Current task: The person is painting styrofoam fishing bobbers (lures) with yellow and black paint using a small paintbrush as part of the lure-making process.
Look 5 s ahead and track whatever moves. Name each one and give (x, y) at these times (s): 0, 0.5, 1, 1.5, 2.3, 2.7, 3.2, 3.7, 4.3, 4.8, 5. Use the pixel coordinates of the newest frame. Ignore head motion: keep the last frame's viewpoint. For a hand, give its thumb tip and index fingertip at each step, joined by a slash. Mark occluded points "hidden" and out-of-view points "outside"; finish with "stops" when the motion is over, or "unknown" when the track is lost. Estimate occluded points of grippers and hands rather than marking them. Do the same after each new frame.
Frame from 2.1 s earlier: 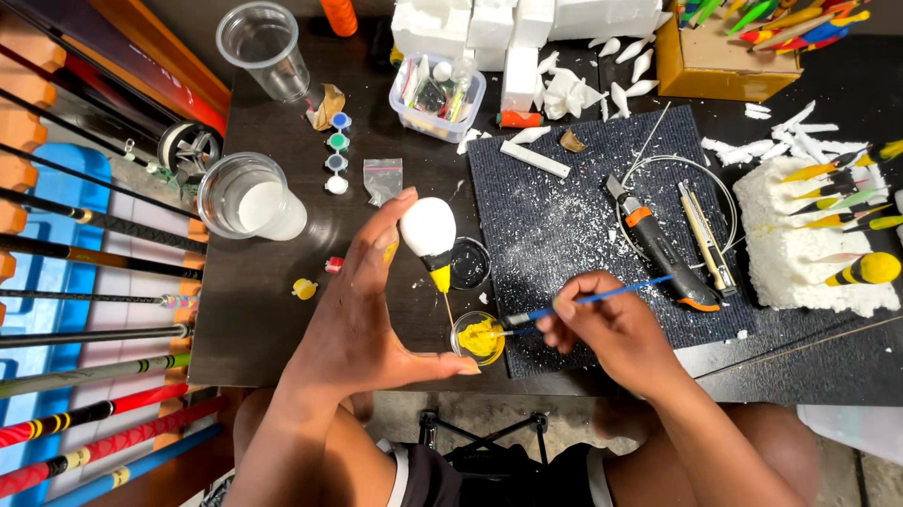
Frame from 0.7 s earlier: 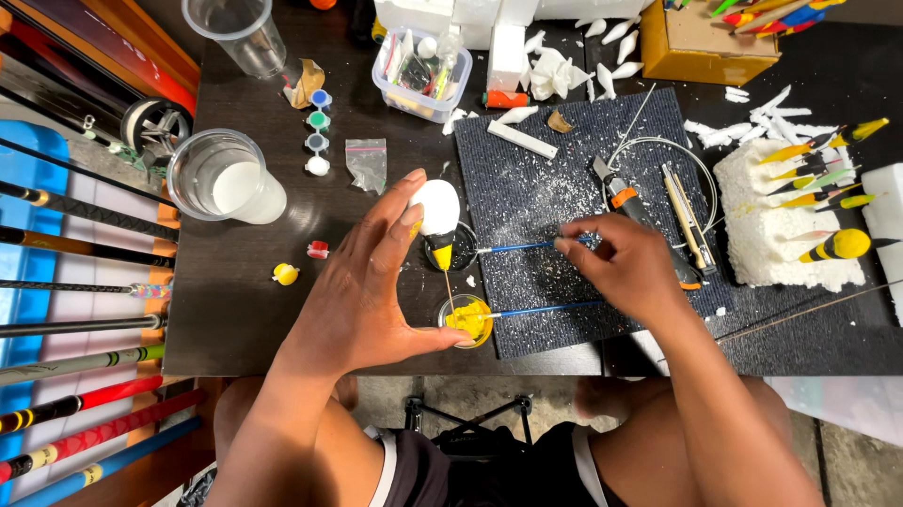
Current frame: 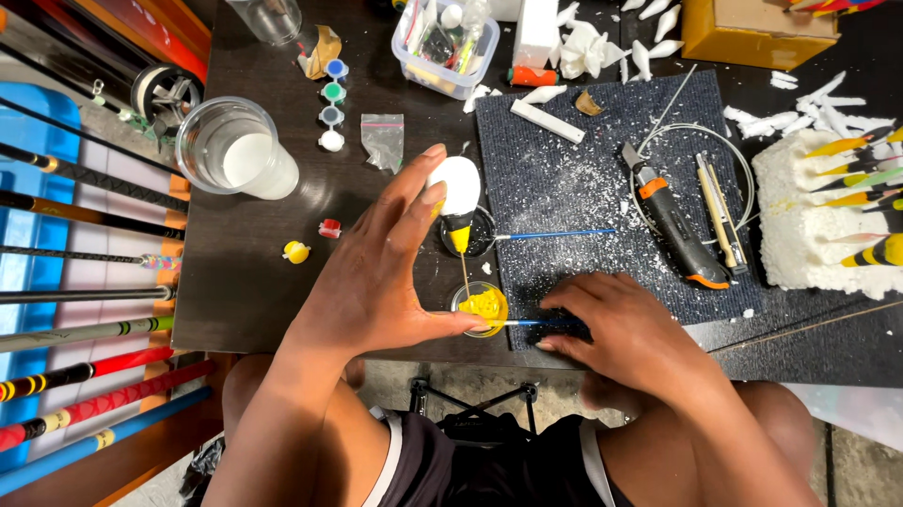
white, yellow and black foam bobber: (456, 199) (448, 199) (439, 285) (452, 280) (466, 284) (463, 282) (459, 278) (466, 295) (471, 303) stops
blue paintbrush with yellow tip: (550, 323) (537, 327) (532, 309) (482, 322) (496, 315) (488, 320) (531, 301) (595, 316) (594, 338) (585, 339) (583, 338)
left hand: (486, 322)/(445, 192) (487, 327)/(426, 196) (475, 396)/(419, 296) (484, 388)/(435, 287) (493, 396)/(461, 286) (491, 392)/(462, 285) (490, 390)/(455, 282) (487, 417)/(444, 293) (494, 441)/(448, 294) (486, 446)/(451, 292) (485, 447)/(429, 293)
right hand: (544, 345)/(544, 308) (577, 334)/(558, 321) (562, 322)/(554, 309) (524, 335)/(525, 321) (520, 325)/(522, 317) (510, 333)/(511, 329) (545, 311)/(542, 311) (618, 314)/(612, 312) (589, 340)/(579, 332) stops

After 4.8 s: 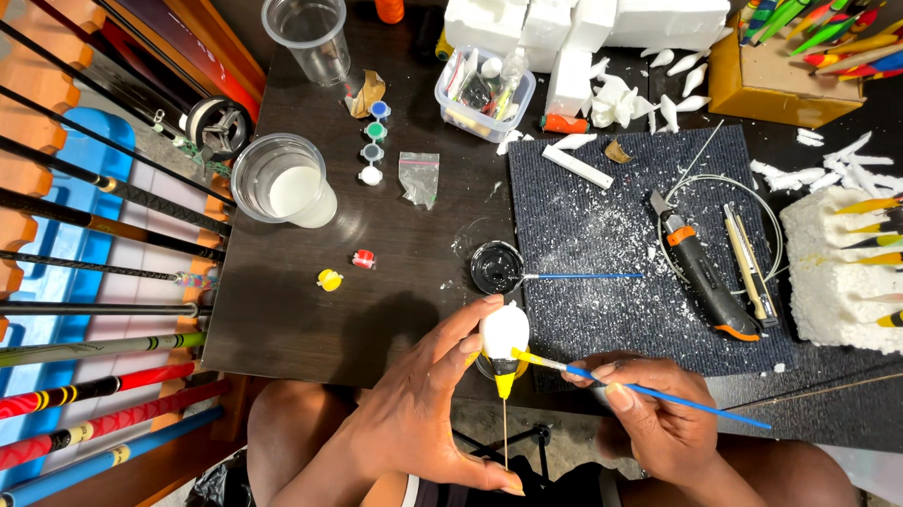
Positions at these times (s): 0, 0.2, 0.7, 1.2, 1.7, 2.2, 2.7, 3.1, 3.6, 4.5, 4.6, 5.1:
white, yellow and black foam bobber: (505, 344) (501, 342) (502, 347) (509, 356) (512, 364) (468, 364) (469, 365) (566, 397) (539, 408) (553, 383) (542, 378) (525, 374)
blue paintbrush with yellow tip: (635, 389) (634, 388) (637, 383) (634, 395) (633, 391) (632, 395) (688, 395) (636, 383) (627, 384) (708, 399) (688, 412) (649, 425)
left hand: (515, 490)/(488, 330) (515, 490)/(472, 330) (502, 502)/(458, 337) (507, 506)/(464, 338) outside/(459, 350) (417, 343)/(453, 322) (396, 342)/(455, 322) (499, 491)/(509, 326) (489, 352)/(530, 352) outside/(481, 348) outside/(474, 349) outside/(500, 334)
right hand: (615, 389)/(604, 380) (613, 388)/(604, 379) (622, 386)/(608, 377) (620, 398)/(606, 389) (623, 397)/(607, 385) (620, 402)/(600, 387) (675, 402)/(649, 378) (599, 388)/(601, 366) (601, 393)/(576, 374) (689, 409)/(655, 377) (651, 415)/(644, 395) (607, 427)/(612, 409)

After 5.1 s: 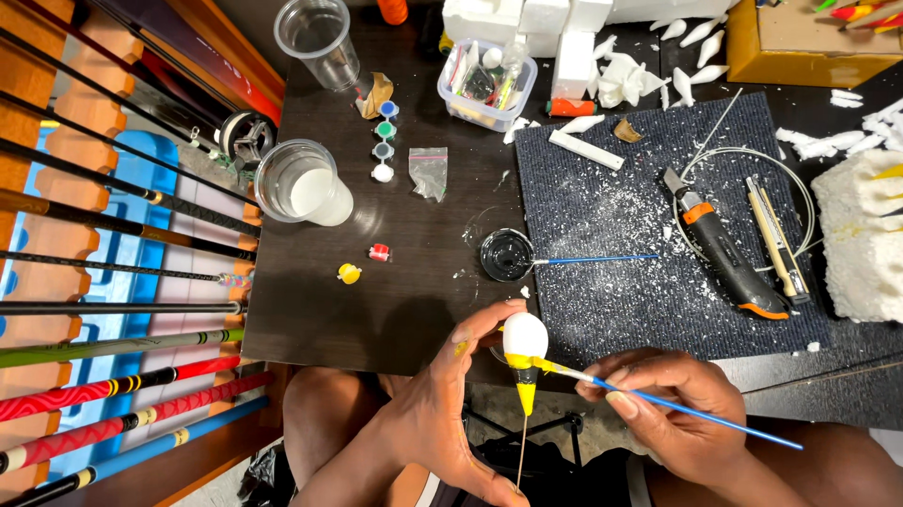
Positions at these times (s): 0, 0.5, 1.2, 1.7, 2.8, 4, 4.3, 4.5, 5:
white, yellow and black foam bobber: (525, 352) (525, 356) (525, 363) (498, 361) (535, 364) stops
blue paintbrush with yellow tip: (656, 401) (649, 400) (652, 402) (653, 404) (661, 416) (667, 413) stops
left hand: (518, 504)/(501, 314) outside/(463, 333) (505, 502)/(446, 327) (418, 330)/(490, 315) (515, 506)/(465, 324) outside/(461, 325) outside/(460, 327) (512, 505)/(462, 328) (507, 505)/(457, 327)
right hand: (614, 404)/(618, 386) (604, 399)/(608, 390) (602, 401)/(606, 391) (603, 400)/(607, 391) (613, 413)/(611, 403) stops

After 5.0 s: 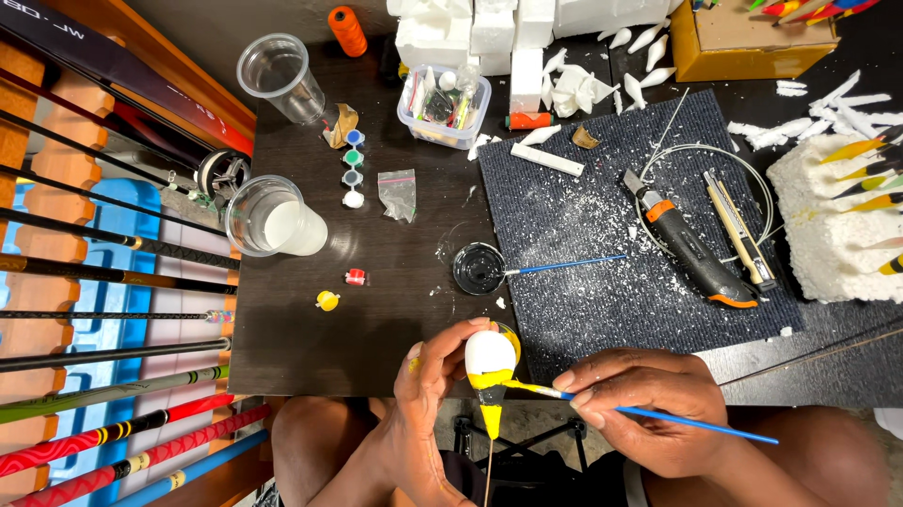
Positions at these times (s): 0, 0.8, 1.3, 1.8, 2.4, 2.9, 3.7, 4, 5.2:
white, yellow and black foam bobber: (490, 372) (480, 371) (476, 372) (478, 369) (491, 367) (526, 374) (541, 384) stops
blue paintbrush with yellow tip: (634, 411) (635, 413) (630, 411) (625, 403) (647, 411) (674, 407) (685, 397) (694, 390) (694, 412)
left hand: outside/(411, 345) (407, 342)/(471, 326) (400, 343)/(470, 323) outside/(408, 335) (442, 505)/(474, 332) outside/(510, 338) (491, 492)/(528, 354) (495, 493)/(531, 357) (480, 495)/(535, 351)
right hand: (588, 410)/(582, 404) (590, 411)/(588, 407) (581, 410)/(576, 405) (572, 399)/(567, 395) (590, 413)/(583, 403) (615, 416)/(594, 401) (618, 403)/(604, 397) (627, 399)/(610, 398) (630, 408)/(612, 409)

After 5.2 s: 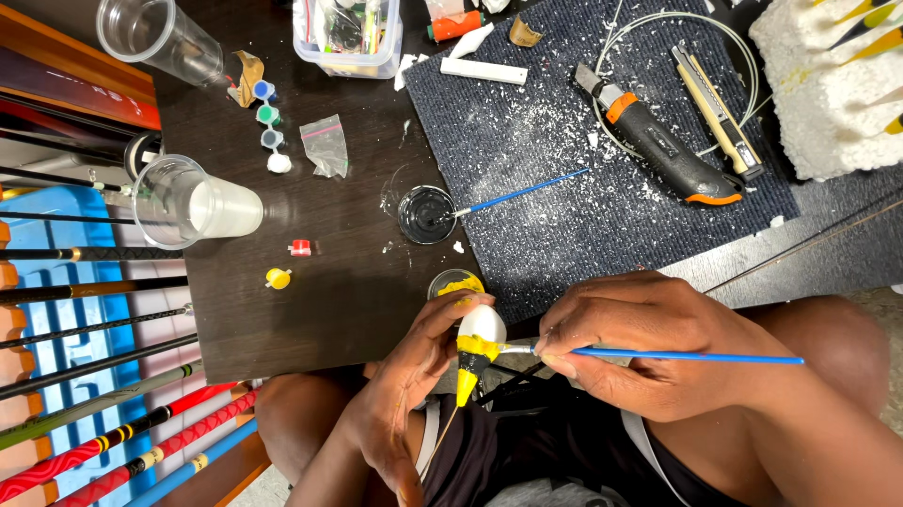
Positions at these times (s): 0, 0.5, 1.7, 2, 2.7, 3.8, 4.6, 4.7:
white, yellow and black foam bobber: (478, 344) (463, 338) (477, 354) (489, 356) (489, 344) (421, 289) (433, 287) (432, 287)
blue paintbrush with yellow tip: (642, 353) (628, 355) (591, 319) (594, 329) (572, 324) (519, 303) (519, 292) (530, 279)
left hand: (411, 481)/(477, 304) (374, 481)/(465, 297) outside/(461, 305) outside/(461, 304) (509, 467)/(466, 304) (456, 398)/(394, 264) (467, 394)/(407, 262) (467, 393)/(406, 261)
right hand: (567, 362)/(554, 362) (561, 361)/(550, 363) (522, 345)/(515, 313) (529, 343)/(523, 316) (537, 324)/(511, 321) (487, 315)/(481, 303) (486, 306)/(489, 302) (492, 299)/(495, 297)

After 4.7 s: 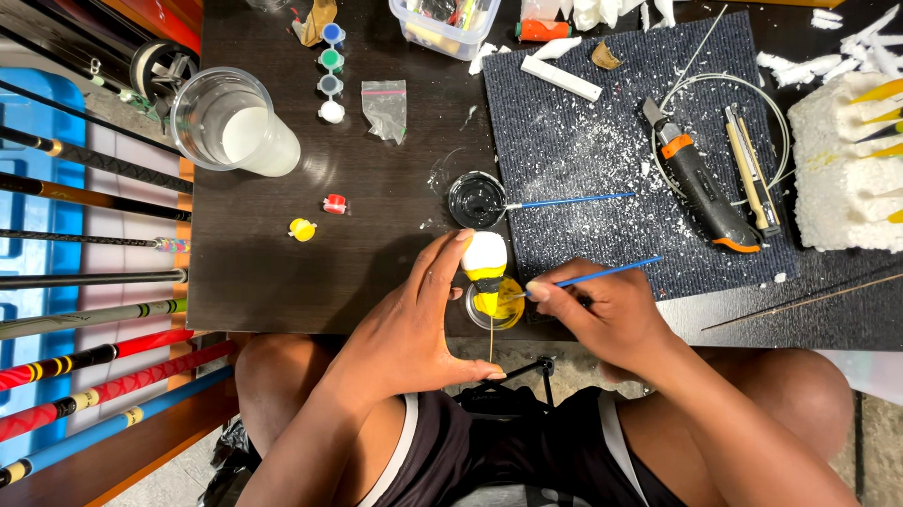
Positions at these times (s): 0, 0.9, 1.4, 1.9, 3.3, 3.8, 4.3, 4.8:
white, yellow and black foam bobber: (485, 268) (499, 271) (498, 270) (497, 269) (504, 251) (507, 263) (547, 306) (557, 301)
blue paintbrush with yellow tip: (578, 280) (634, 324) (641, 319) (641, 320) (591, 352) (687, 321) (643, 278) (657, 275)
left hand: (496, 379)/(467, 236) (503, 385)/(478, 239) (507, 390)/(476, 237) (508, 386)/(475, 234) (521, 347)/(485, 235) (532, 379)/(480, 231) (548, 418)/(531, 270) (549, 406)/(540, 270)
right hand: (538, 292)/(536, 291) (578, 303)/(576, 295) (585, 292)/(569, 295) (585, 293)/(568, 293) (539, 313)/(549, 301) (666, 298)/(650, 274) (577, 290)/(581, 265) (579, 288)/(591, 266)

